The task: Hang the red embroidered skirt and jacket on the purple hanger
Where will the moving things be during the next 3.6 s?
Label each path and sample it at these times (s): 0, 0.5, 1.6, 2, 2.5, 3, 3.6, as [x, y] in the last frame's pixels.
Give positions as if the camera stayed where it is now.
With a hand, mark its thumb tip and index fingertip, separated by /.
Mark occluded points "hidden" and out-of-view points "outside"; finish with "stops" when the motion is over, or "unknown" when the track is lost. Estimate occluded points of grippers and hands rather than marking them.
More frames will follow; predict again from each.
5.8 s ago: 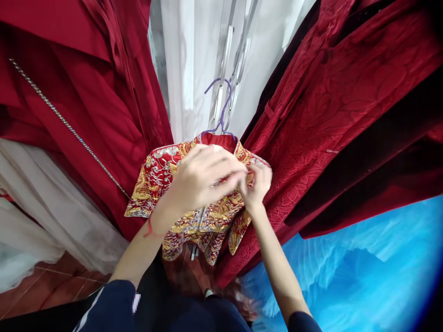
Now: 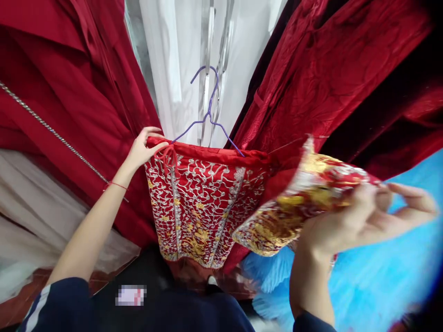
red and gold embroidered jacket: [305, 203] [235, 183] [196, 243] [188, 246] [196, 254] [148, 279] [168, 251]
red embroidered skirt: [204, 203] [185, 161] [185, 161] [185, 161] [185, 161] [200, 196] [219, 204]
left hand: [168, 144]/[161, 132] [241, 181]/[236, 173] [192, 196]/[192, 198] [184, 209]/[188, 207] [162, 202]/[179, 191] [116, 201]/[131, 199] [151, 192]/[158, 190]
right hand: [366, 189]/[374, 184] [211, 211]/[217, 182] [211, 277]/[216, 273] [206, 251]/[204, 221] [219, 266]/[213, 245] [215, 205]/[234, 175] [224, 176]/[223, 152]

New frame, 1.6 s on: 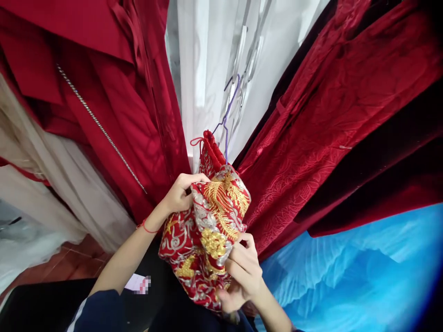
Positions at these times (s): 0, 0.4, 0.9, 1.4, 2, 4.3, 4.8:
red and gold embroidered jacket: [208, 235] [200, 237] [208, 242] [168, 253] [183, 236] outside outside
red embroidered skirt: [211, 157] [211, 157] [211, 157] [214, 196] [232, 211] [215, 205] [215, 205]
left hand: [209, 190]/[208, 193] [202, 200]/[204, 200] [188, 188]/[199, 184] [152, 182]/[160, 184] [174, 182]/[180, 181] unknown
right hand: [219, 269]/[224, 268] [216, 246]/[216, 219] [228, 259]/[224, 240] [229, 203]/[250, 176] [239, 178]/[241, 155] outside outside

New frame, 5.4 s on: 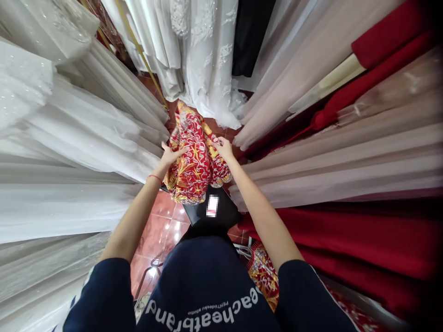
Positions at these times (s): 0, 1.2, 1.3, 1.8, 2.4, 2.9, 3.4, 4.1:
red and gold embroidered jacket: [192, 159] [192, 173] [193, 170] [193, 165] [194, 163] [194, 162] [193, 164] [187, 172]
left hand: [189, 146]/[175, 139] [198, 169]/[186, 156] [198, 168]/[188, 158] [201, 167]/[190, 157] [199, 166]/[190, 157] [199, 166]/[189, 157] [201, 168]/[187, 157] [179, 165]/[174, 165]
right hand: [209, 140]/[212, 142] [205, 166]/[212, 150] [220, 171]/[227, 163] [214, 194]/[217, 196] [218, 195]/[218, 194] [218, 195]/[218, 195] [224, 182]/[222, 182] [199, 163]/[205, 157]

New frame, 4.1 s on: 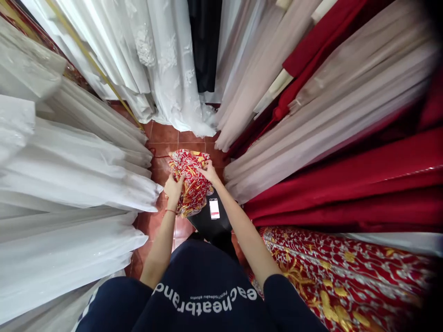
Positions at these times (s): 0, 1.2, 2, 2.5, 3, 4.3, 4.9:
red and gold embroidered jacket: [190, 180] hidden [299, 212] stops
red embroidered skirt: [339, 277] outside hidden hidden hidden outside outside
right hand: [198, 169]/[202, 163] [346, 317]/[338, 309] unknown

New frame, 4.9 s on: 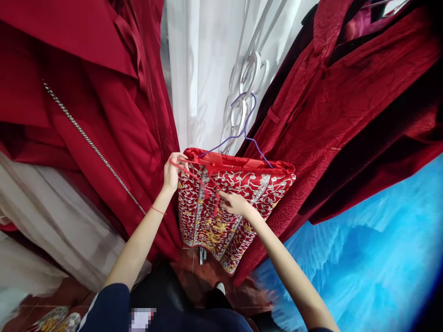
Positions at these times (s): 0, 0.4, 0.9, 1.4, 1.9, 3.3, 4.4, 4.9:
red embroidered skirt: [221, 210] [227, 208] [240, 206] [241, 205] [239, 207] [229, 202] [237, 204] [233, 208]
left hand: [177, 153]/[185, 160] [193, 182]/[185, 194] [202, 166]/[204, 162] [204, 163]/[202, 166] [198, 164]/[204, 163] [203, 162]/[201, 163] [176, 155]/[176, 160] [183, 166]/[181, 167]
right hand: [224, 204]/[216, 197] [222, 194]/[215, 194] [205, 172]/[203, 171] [213, 173]/[206, 170] [206, 171]/[206, 172] [199, 198]/[198, 203] [293, 167]/[285, 170] [288, 171]/[279, 175]

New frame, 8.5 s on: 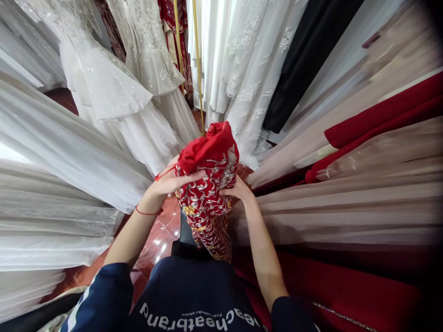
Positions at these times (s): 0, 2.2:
red embroidered skirt: [208, 189] [199, 202]
left hand: [200, 165]/[195, 150] [200, 180]/[194, 169]

